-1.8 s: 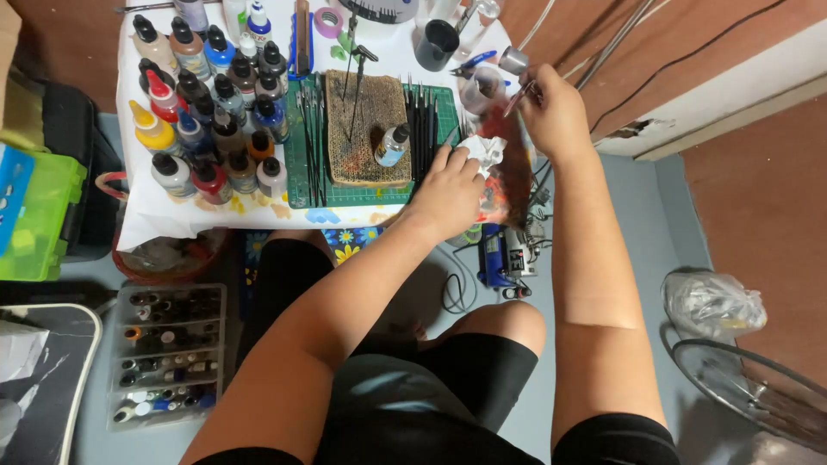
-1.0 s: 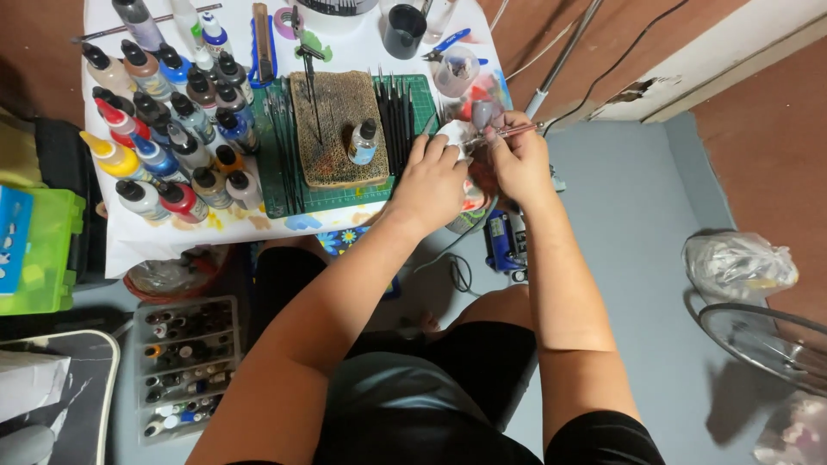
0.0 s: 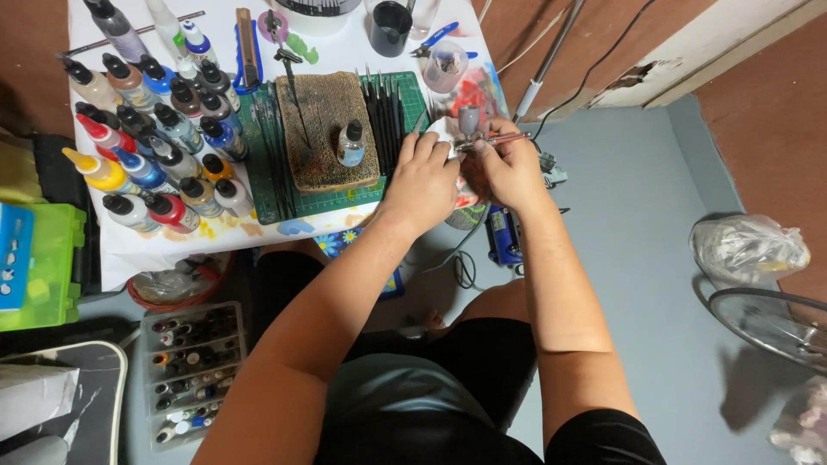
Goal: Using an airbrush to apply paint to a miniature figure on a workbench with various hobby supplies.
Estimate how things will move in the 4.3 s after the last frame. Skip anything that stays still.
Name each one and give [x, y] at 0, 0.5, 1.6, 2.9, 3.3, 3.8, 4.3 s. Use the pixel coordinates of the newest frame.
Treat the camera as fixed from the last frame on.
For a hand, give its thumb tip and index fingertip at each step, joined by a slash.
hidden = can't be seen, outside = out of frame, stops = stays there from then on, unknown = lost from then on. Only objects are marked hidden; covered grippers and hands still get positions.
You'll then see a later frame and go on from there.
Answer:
silver airbrush with red handle: [487, 141] [490, 146] [483, 160] [488, 249] [486, 258] [478, 255] [480, 266]
crumpled white tissue: [443, 133] [445, 131] [450, 132] [496, 198] [473, 212] [464, 210] [463, 229]
left hand: [453, 175]/[452, 167] [453, 174]/[453, 165] [451, 138]/[445, 136] [477, 201]/[482, 213] [462, 217]/[464, 205] [457, 222]/[446, 221] [463, 255]/[448, 246]
right hand: [480, 142]/[480, 133] [483, 146]/[485, 137] [474, 163]/[480, 142] [486, 244]/[471, 247] [485, 255]/[471, 253] [481, 252]/[465, 254] [475, 260]/[461, 260]

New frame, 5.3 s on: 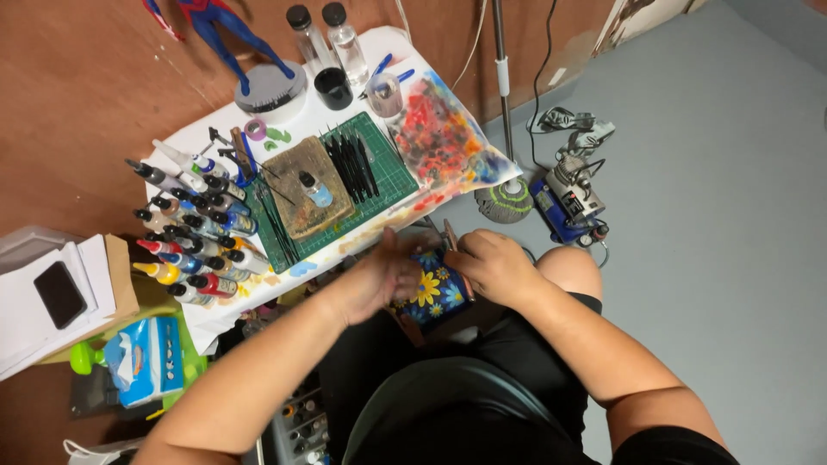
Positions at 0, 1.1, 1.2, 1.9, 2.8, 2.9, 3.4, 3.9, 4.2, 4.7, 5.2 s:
silver airbrush with red handle: [456, 253] [461, 260] [462, 250] [488, 221] [418, 96] [418, 95] [422, 94] [423, 93] [422, 93] [429, 89] [430, 90]
crumpled white tissue: hidden [423, 256] [423, 250] [404, 216] [420, 182] stops
left hand: [385, 221]/[436, 236] [405, 255]/[410, 258] [411, 249]/[414, 253] [391, 230]/[411, 220] [405, 208]/[418, 194] stops
right hand: [461, 253]/[450, 258] [464, 274]/[454, 268] [461, 269]/[455, 261] [485, 220]/[478, 223] [413, 99]/[413, 96] [415, 97]/[416, 95] [419, 95]/[420, 93] [418, 93]/[420, 90] [418, 94]/[420, 90] [425, 91]/[426, 89] [427, 92]/[426, 89]

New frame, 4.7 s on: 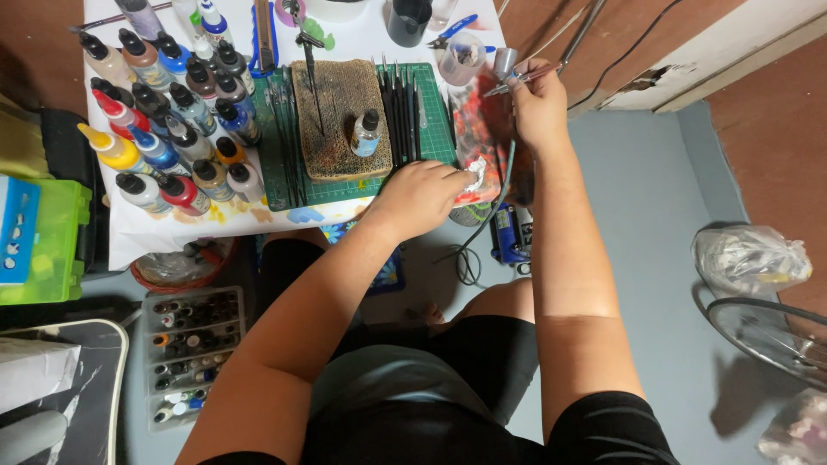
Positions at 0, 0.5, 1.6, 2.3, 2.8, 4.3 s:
silver airbrush with red handle: [521, 80] [522, 82] [527, 88] [524, 90] [521, 92] [543, 104]
right hand: [514, 80]/[518, 78] [516, 82]/[519, 79] [521, 88]/[526, 86] [516, 90]/[523, 90] [513, 92]/[520, 92] [542, 102]/[540, 100]

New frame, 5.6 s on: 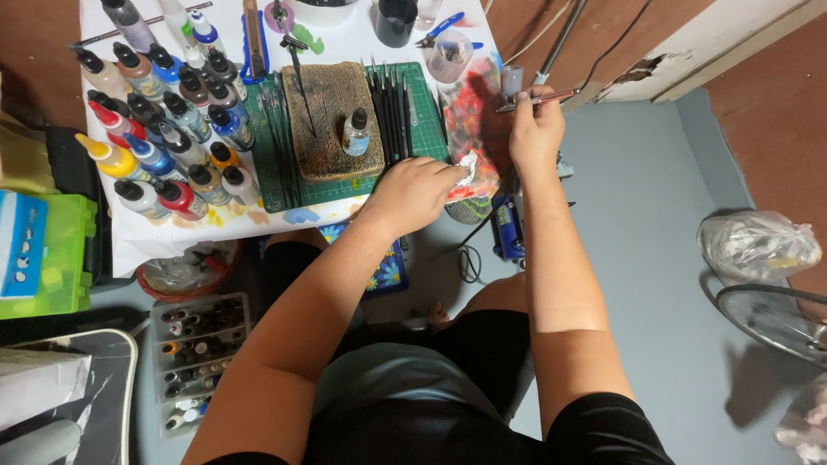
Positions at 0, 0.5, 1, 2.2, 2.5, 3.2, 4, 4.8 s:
right hand: [527, 95]/[523, 97] [525, 93]/[524, 87] [521, 93]/[526, 94] [521, 102]/[526, 95] [524, 102]/[530, 86] [518, 105]/[530, 81] [516, 108]/[523, 100] [521, 110]/[522, 98]

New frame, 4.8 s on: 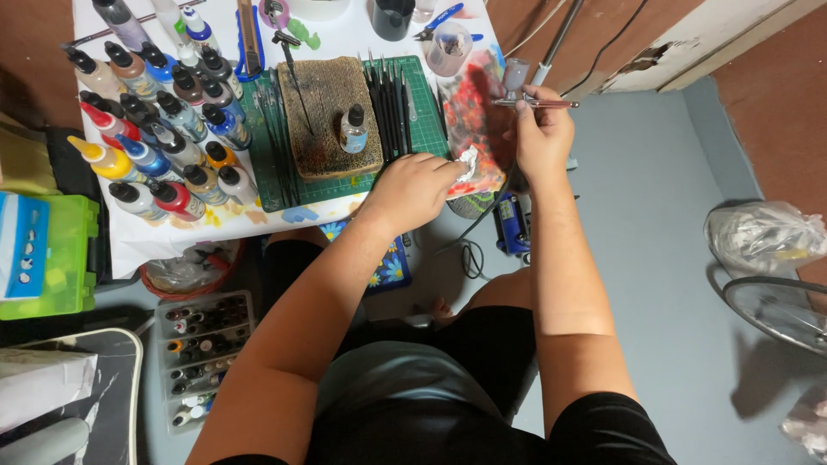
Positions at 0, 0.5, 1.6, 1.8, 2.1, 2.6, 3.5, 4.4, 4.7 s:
right hand: [523, 103]/[524, 90] [524, 105]/[533, 99] [516, 106]/[523, 101] [519, 104]/[529, 87] [536, 99]/[536, 94] [532, 96]/[532, 99] [523, 94]/[526, 104] [530, 92]/[531, 99] [533, 89]/[534, 99]

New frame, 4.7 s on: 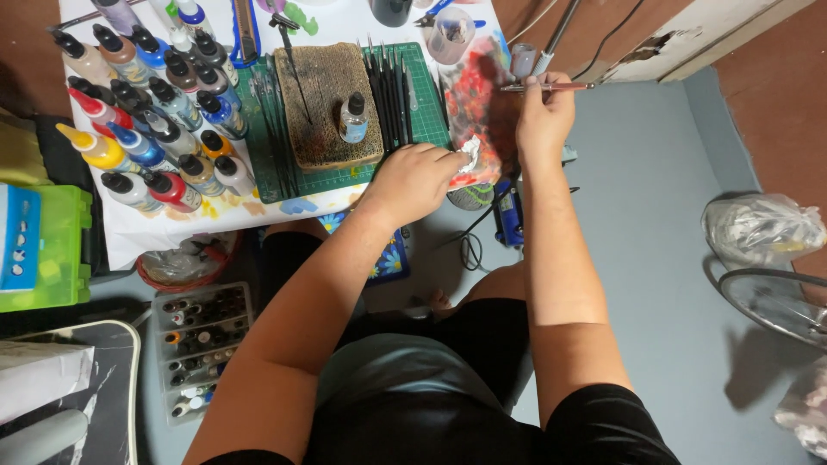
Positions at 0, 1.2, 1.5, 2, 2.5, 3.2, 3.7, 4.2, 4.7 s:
silver airbrush with red handle: [540, 87] [539, 91] [540, 89] [536, 85] [536, 83] [542, 85] [543, 85] [541, 106] [530, 142]
right hand: [536, 79]/[536, 89] [533, 82]/[530, 88] [532, 80]/[536, 92] [533, 84]/[531, 71] [530, 78]/[543, 81] [537, 82]/[546, 83] [537, 84]/[547, 82] [533, 104]/[544, 91] [524, 139]/[534, 136]

